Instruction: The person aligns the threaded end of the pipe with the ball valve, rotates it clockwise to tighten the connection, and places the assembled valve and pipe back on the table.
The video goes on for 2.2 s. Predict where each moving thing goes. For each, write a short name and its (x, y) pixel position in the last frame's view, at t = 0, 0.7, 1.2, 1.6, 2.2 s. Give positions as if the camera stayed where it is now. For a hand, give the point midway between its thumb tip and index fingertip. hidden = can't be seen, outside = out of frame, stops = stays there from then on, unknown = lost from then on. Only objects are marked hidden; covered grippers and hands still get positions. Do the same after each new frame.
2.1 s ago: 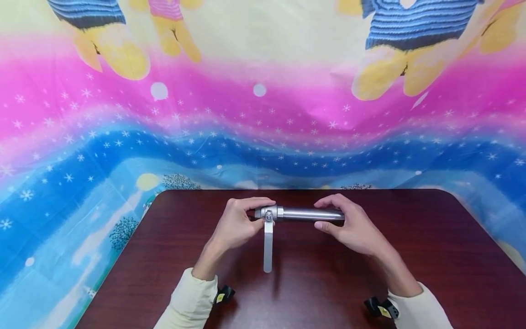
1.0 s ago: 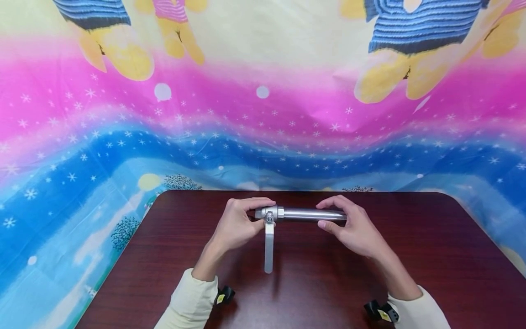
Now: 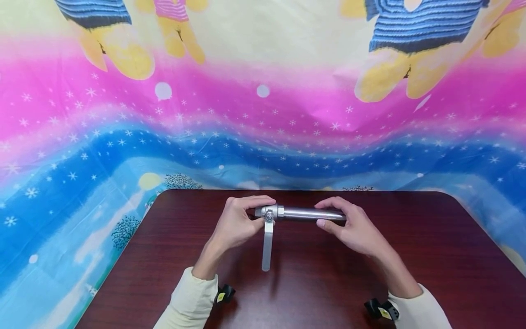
steel ball valve with lever handle: (270, 215) (267, 215) (268, 211) (268, 219) (267, 232)
steel threaded pipe: (316, 214) (314, 214) (315, 212) (312, 221) (309, 232)
left hand: (274, 211) (272, 210) (271, 208) (271, 217) (268, 231)
right hand: (320, 216) (320, 215) (325, 215) (325, 223) (321, 234)

